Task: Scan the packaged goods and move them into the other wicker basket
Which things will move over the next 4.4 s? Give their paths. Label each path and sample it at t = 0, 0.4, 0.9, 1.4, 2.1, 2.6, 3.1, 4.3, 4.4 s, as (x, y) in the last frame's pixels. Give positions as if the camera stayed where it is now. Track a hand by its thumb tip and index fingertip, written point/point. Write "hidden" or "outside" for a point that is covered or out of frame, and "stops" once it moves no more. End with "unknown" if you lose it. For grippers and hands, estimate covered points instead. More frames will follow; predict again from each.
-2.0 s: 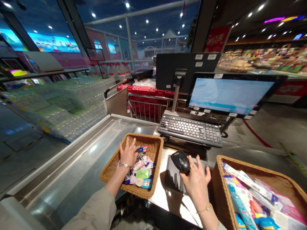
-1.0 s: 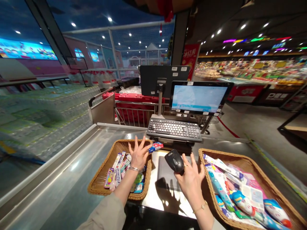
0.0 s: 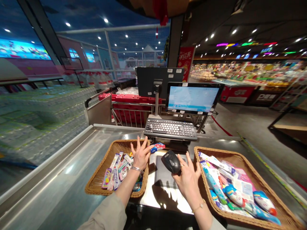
black handheld barcode scanner: (171, 162) (172, 162) (173, 162) (181, 162) (203, 169) (219, 173) (240, 180) (229, 175) (221, 171)
blue and red packet: (157, 147) (158, 147) (159, 147) (165, 145) (184, 147) (198, 151) (211, 158) (218, 164) (218, 164)
left hand: (148, 152)/(154, 146) (149, 151)/(154, 146) (149, 150)/(155, 145) (156, 149)/(161, 143) (176, 150)/(181, 144) (192, 154)/(197, 148) (206, 160)/(211, 154) (208, 158)/(203, 147) (201, 156)/(197, 145)
right hand: (178, 172)/(175, 166) (178, 173)/(174, 166) (180, 173)/(175, 166) (188, 173)/(185, 160) (209, 179)/(210, 166) (225, 182)/(226, 172) (246, 193)/(247, 181) (233, 184)/(236, 175) (225, 180)/(228, 170)

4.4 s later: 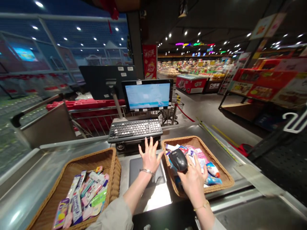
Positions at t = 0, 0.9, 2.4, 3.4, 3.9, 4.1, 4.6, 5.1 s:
black handheld barcode scanner: (178, 160) (136, 166) (134, 169) (132, 169) (131, 167) (131, 167) (130, 167) (128, 169)
slim white packet with purple ends: hidden hidden (105, 180) (100, 175) (99, 167) (100, 164) (111, 159) (118, 157)
left hand: (162, 151)/(158, 142) (112, 168)/(108, 159) (94, 185)/(100, 176) (93, 179)/(95, 175) (93, 173)/(91, 173) (94, 170)/(93, 170) (106, 165)/(103, 165) (114, 163)/(111, 162)
right hand: (181, 167)/(183, 157) (141, 174)/(140, 164) (135, 176)/(138, 171) (135, 177)/(136, 173) (135, 176)/(135, 171) (135, 175)/(135, 171) (135, 175)/(134, 169) (134, 177)/(132, 172)

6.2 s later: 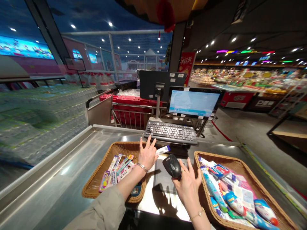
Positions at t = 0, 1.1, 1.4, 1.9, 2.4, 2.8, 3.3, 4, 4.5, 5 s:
black handheld barcode scanner: (172, 166) (232, 177) (248, 183) (266, 191) (269, 193) (239, 178) (201, 166) (167, 162) (156, 164) (154, 164)
slim white packet with purple ends: (163, 150) (206, 160) (213, 163) (229, 181) stops
left hand: (158, 154)/(156, 153) (199, 157)/(197, 157) (209, 164)/(208, 165) (226, 172)/(224, 173) (235, 183)/(232, 173) (216, 170)/(214, 164) (181, 162)/(181, 156) (139, 161)/(140, 153) (127, 165)/(129, 159) (131, 183)/(129, 177)
right hand: (178, 176)/(175, 169) (231, 182)/(238, 179) (242, 186)/(254, 187) (264, 198)/(274, 200) (266, 199)/(272, 200) (236, 182)/(241, 185) (201, 173)/(204, 170) (168, 170)/(170, 166) (158, 172)/(158, 166) (155, 171)/(156, 167)

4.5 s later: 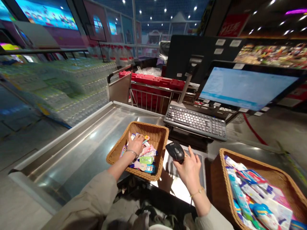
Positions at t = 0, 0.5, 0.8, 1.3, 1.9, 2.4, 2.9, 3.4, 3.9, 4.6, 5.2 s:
black handheld barcode scanner: (176, 151) (173, 151) (174, 152) (175, 152) (177, 153) (179, 153) (181, 154) (182, 153) (181, 154) (182, 155) (199, 157)
small green box: (146, 160) (146, 160) (146, 160) (150, 151) (149, 154) (151, 153) (150, 142) (158, 137) (165, 137) (166, 138) (177, 137)
left hand: (144, 145)/(146, 139) (146, 160)/(144, 155) (145, 165)/(144, 158) (149, 152)/(147, 151) (145, 157)/(152, 153) (146, 158)/(152, 152) (146, 145)/(150, 142) (153, 140)/(156, 137) (160, 141)/(163, 137) (162, 142)/(165, 137) (174, 142)/(177, 138)
right hand: (177, 160)/(178, 154) (174, 158)/(175, 154) (176, 159)/(177, 153) (176, 159)/(177, 156) (179, 160)/(179, 157) (180, 161)/(180, 157) (183, 162)/(183, 156) (185, 162)/(183, 157) (186, 164)/(185, 157) (187, 165)/(184, 159) (202, 167)/(201, 160)

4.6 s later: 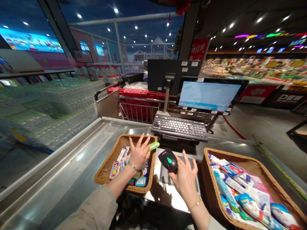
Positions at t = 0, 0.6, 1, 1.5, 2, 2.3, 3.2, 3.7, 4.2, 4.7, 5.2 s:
black handheld barcode scanner: (168, 160) (183, 159) (204, 161) (239, 171) (274, 185) (280, 190) (257, 175) (214, 160) (187, 156) (176, 156) (173, 156)
small green box: (154, 146) (164, 144) (180, 145) (206, 150) (225, 160) (226, 159) (222, 160) stops
left hand: (150, 151)/(152, 146) (161, 149)/(163, 145) (178, 149)/(180, 145) (204, 152)/(208, 149) (224, 160)/(228, 158) (226, 159)/(229, 157) (214, 152)/(216, 146) (177, 150)/(179, 144) (152, 152)/(154, 146) (136, 154)/(139, 150) (140, 158)/(140, 154)
right hand: (173, 169)/(170, 164) (186, 168)/(185, 162) (206, 171)/(207, 164) (239, 177)/(243, 175) (269, 191)/(275, 194) (275, 198)/(285, 199) (251, 181)/(258, 183) (211, 167)/(215, 169) (186, 163)/(189, 163) (176, 163)/(178, 163) (173, 163)/(176, 163)

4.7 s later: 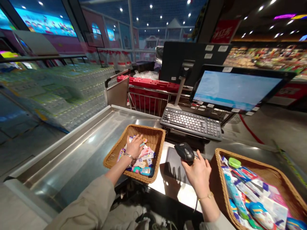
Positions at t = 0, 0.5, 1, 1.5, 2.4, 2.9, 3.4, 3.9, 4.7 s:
long pink flat package: (146, 152) (146, 152) (148, 148) (149, 145) (152, 150) (151, 146) (150, 140) (158, 146) (161, 148)
left hand: (143, 145)/(146, 141) (146, 148)/(147, 145) (151, 150)/(151, 146) (148, 145)/(149, 142) (154, 154)/(151, 149) (153, 151)/(152, 145) (152, 145)/(148, 138) (157, 149)/(153, 142) (153, 151)/(154, 144)

